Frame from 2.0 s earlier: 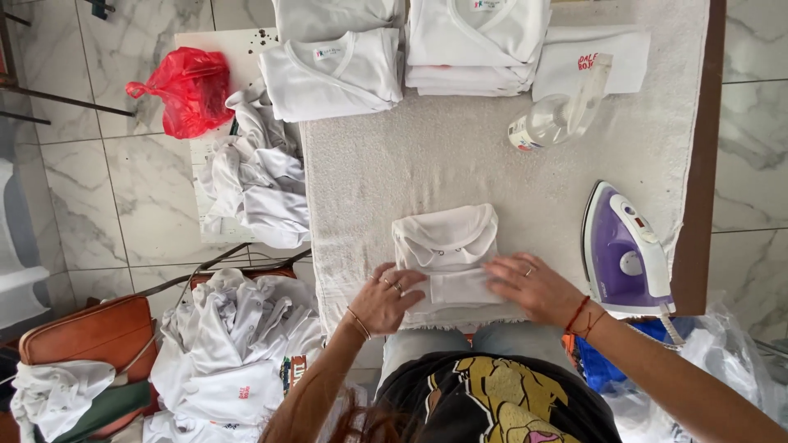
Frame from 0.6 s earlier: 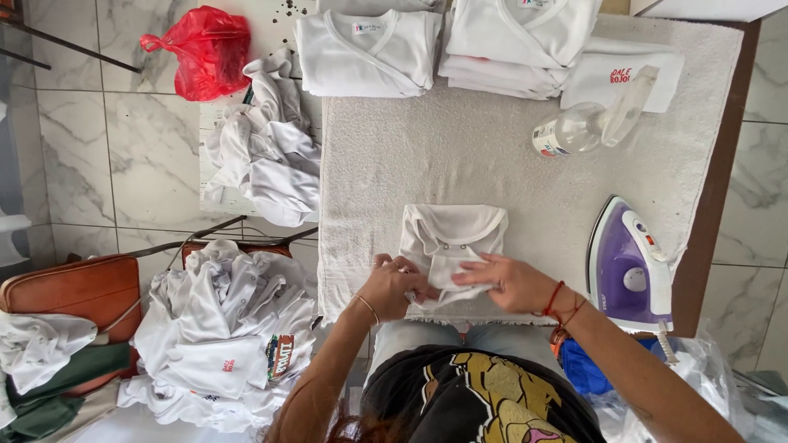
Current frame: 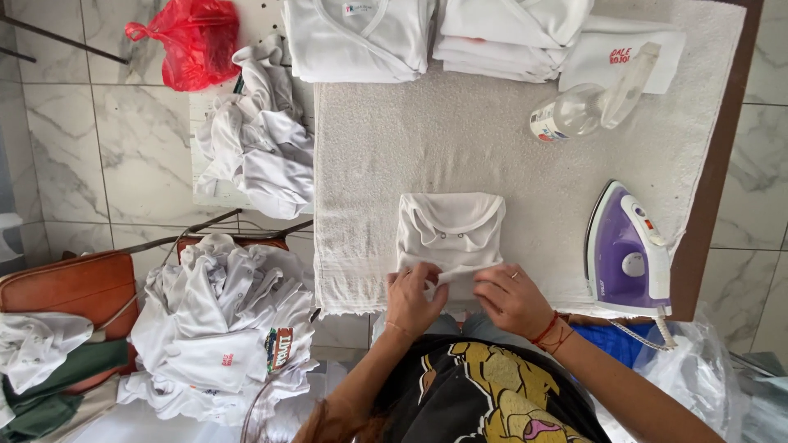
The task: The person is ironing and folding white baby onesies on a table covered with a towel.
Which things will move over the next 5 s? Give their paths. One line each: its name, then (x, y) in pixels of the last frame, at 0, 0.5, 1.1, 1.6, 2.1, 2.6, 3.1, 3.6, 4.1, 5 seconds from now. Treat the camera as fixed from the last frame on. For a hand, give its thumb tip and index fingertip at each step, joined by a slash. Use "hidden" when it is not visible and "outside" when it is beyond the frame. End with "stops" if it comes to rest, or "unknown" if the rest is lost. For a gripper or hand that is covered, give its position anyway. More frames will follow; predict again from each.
white baby onesie: (451, 244) (453, 243) (463, 218) (459, 220) (462, 215) (457, 220) (453, 220) (462, 223) (382, 21) outside
purple and white iron: (628, 251) (628, 251) (628, 251) (628, 251) (628, 251) (628, 251) (500, 269) (538, 290) (545, 259) (534, 238)
left hand: (446, 286)/(438, 275) (422, 284)/(426, 277) (418, 198)/(407, 186) (444, 223)/(439, 193) (474, 242)/(459, 201) (481, 282)/(482, 243) (410, 224)/(390, 210) (434, 223)/(417, 226) (330, 11)/outside outside
right hand: (476, 295)/(471, 291) (484, 291)/(474, 281) (492, 205)/(505, 201) (475, 228)/(477, 200) (482, 243)/(489, 244) (644, 252)/(696, 258) (485, 292)/(488, 262) (523, 313)/(524, 278) (538, 261)/(547, 229) (524, 242)/(534, 211)

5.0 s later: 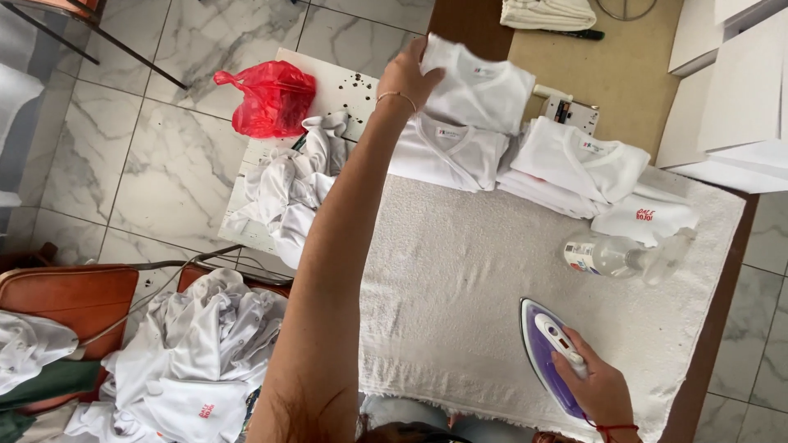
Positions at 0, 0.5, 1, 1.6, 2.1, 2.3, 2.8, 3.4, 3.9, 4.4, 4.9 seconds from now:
white baby onesie: (478, 86) (459, 101) stops
white baby onesie with orange print: hidden (256, 188) (266, 195) (451, 343) (476, 345) (471, 342) (473, 369) (477, 337) (473, 313) (473, 316) (471, 309)
purple and white iron: (560, 354) (582, 316) (592, 333) (609, 349) stops
left hand: (439, 69)/(428, 43) (289, 245)/(274, 236) (257, 222)/(254, 226) (424, 400)/(435, 411) (430, 395)/(440, 386) (424, 398)/(438, 393) (422, 412)/(422, 408) (417, 288)/(417, 269) (442, 370)/(447, 362) (469, 403)/(462, 397) (468, 345)/(452, 344)
right hand: (556, 359)/(566, 330) (592, 313)/(604, 303) (600, 334)/(618, 325) (509, 344)/(473, 322) (465, 326)/(463, 326) (463, 327)/(456, 321) (501, 346)/(507, 342) (550, 297)/(552, 284) (500, 377)/(515, 358) (528, 370)/(536, 364) (522, 371)/(524, 367)

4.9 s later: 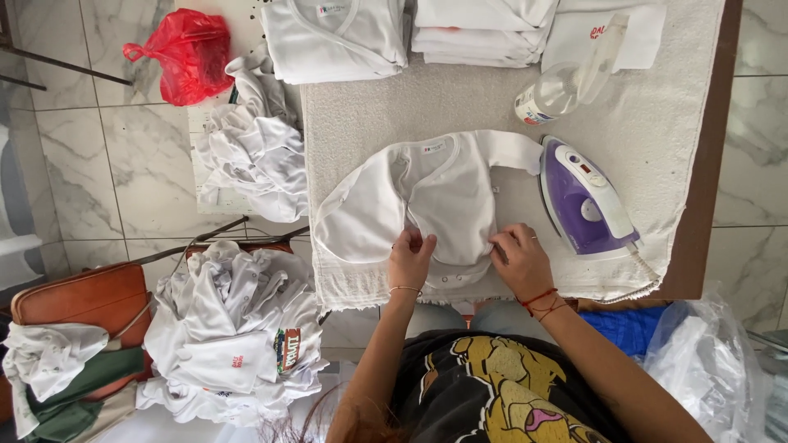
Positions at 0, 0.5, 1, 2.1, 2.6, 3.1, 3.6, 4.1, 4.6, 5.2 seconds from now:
white baby onesie with orange print: (425, 201) (424, 201) (446, 203) (426, 206) (434, 209) (434, 203) (426, 206) stops
left hand: (434, 237)/(421, 241) (353, 218)/(322, 211) (418, 235)/(411, 231) (428, 196)/(421, 187) (454, 167)/(451, 162) (443, 159)/(456, 154) (432, 244)/(427, 240) (435, 246)/(431, 239) (423, 264)/(417, 270) (460, 286)/(459, 261)
right hand: (496, 247)/(495, 242) (480, 242)/(474, 239) (432, 208)/(423, 198) (479, 237)/(477, 230) (479, 198)/(476, 199) (497, 149)/(495, 135) (475, 258)/(475, 243) (476, 240)/(475, 238) (495, 245)/(494, 250) (597, 216)/(633, 198)

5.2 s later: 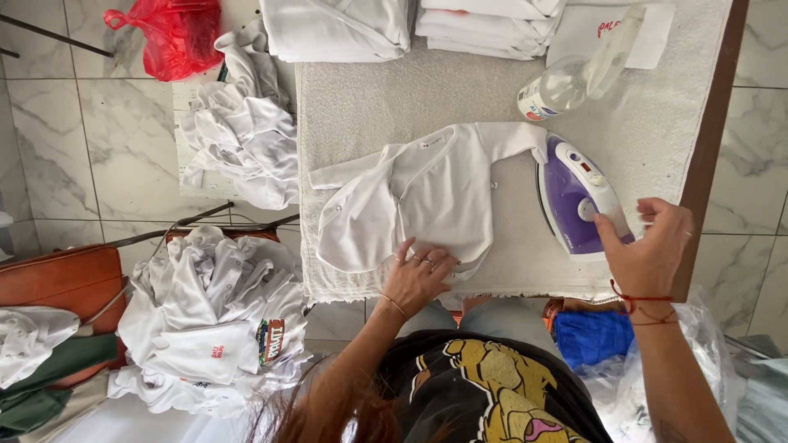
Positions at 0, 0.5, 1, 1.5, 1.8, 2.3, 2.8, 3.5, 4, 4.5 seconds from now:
purple and white iron: (581, 199) (578, 198) (534, 257) (454, 185) (433, 220) (427, 188) (460, 187) (488, 229) (638, 214) (659, 211)
left hand: (451, 283)/(451, 258) (436, 285)/(444, 285) (411, 224)/(401, 212) (397, 200)/(387, 200) (393, 200)/(387, 199) (383, 196)/(380, 196) (382, 197)/(378, 196) (400, 189)/(399, 189) (467, 240)/(479, 233) (449, 263)/(451, 254)
right hand: (596, 217)/(633, 201) (584, 203)/(608, 182) (534, 259)/(561, 214) (451, 187)/(479, 151) (431, 219)/(459, 185) (429, 189)/(467, 169) (454, 191)/(482, 156) (490, 228)/(505, 187) (643, 214)/(681, 182) (574, 185)/(570, 185)

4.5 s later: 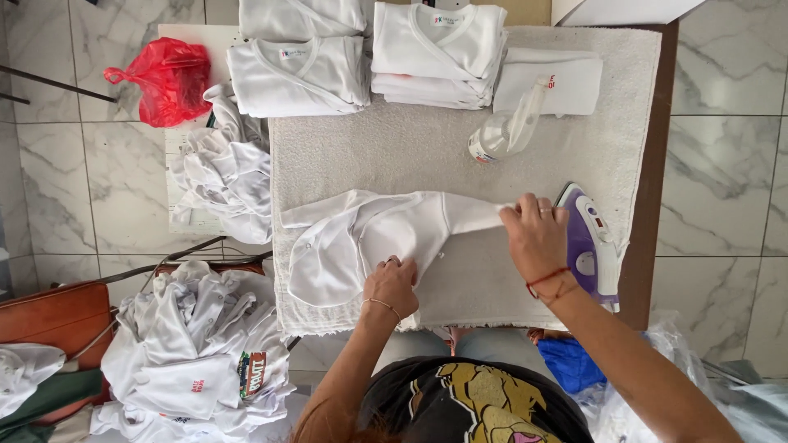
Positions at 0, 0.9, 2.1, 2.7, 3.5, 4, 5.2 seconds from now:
white baby onesie with orange print: (379, 240) (371, 249) (361, 254) (436, 262) (390, 205) stops
purple and white iron: (589, 244) (478, 228) (514, 246) stops
clear spray bottle: (505, 133) (505, 133) (505, 133) (505, 133) (505, 133) (505, 133) (487, 292)
left hand: (408, 294)/(411, 285) (422, 194)/(408, 188) (354, 255)/(343, 254) (403, 211)/(400, 204) (400, 287)/(412, 278) (457, 279)/(463, 269) (355, 231)/(362, 251)
right hand: (515, 220)/(511, 220) (472, 231)/(477, 203) (389, 237)/(380, 254) (481, 261)/(476, 240) (480, 251)/(486, 240) (490, 117)/(505, 82) (485, 323)/(469, 296)

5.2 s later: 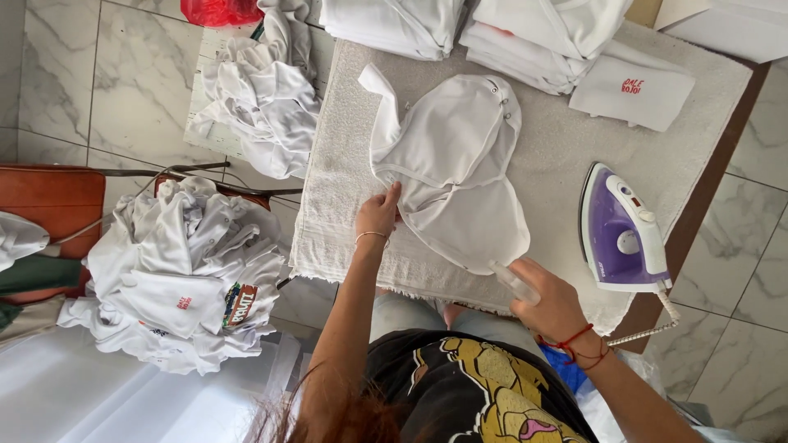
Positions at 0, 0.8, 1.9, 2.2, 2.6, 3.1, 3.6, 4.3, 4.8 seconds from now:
purple and white iron: (623, 230) (623, 230) (623, 230) (623, 230) (589, 258) (459, 219) (465, 223) (446, 251) (452, 251)
clear spray bottle: (517, 283) (595, 146) (592, 140) stops
left hand: (405, 188)/(401, 212) (418, 207)/(398, 196) (428, 218)/(407, 215) (432, 255)/(422, 251) (414, 205)/(405, 210) (404, 191)/(392, 194) (413, 223)/(405, 230) (400, 226)/(407, 224) (409, 264)/(419, 269)
right hand: (518, 310)/(508, 281) (592, 134)/(639, 119) (515, 263)/(527, 232) (610, 243)/(621, 231) (597, 253)/(612, 230) (459, 230)/(454, 204) (482, 238)/(477, 208) (455, 260)/(456, 232) (451, 266)/(452, 234)

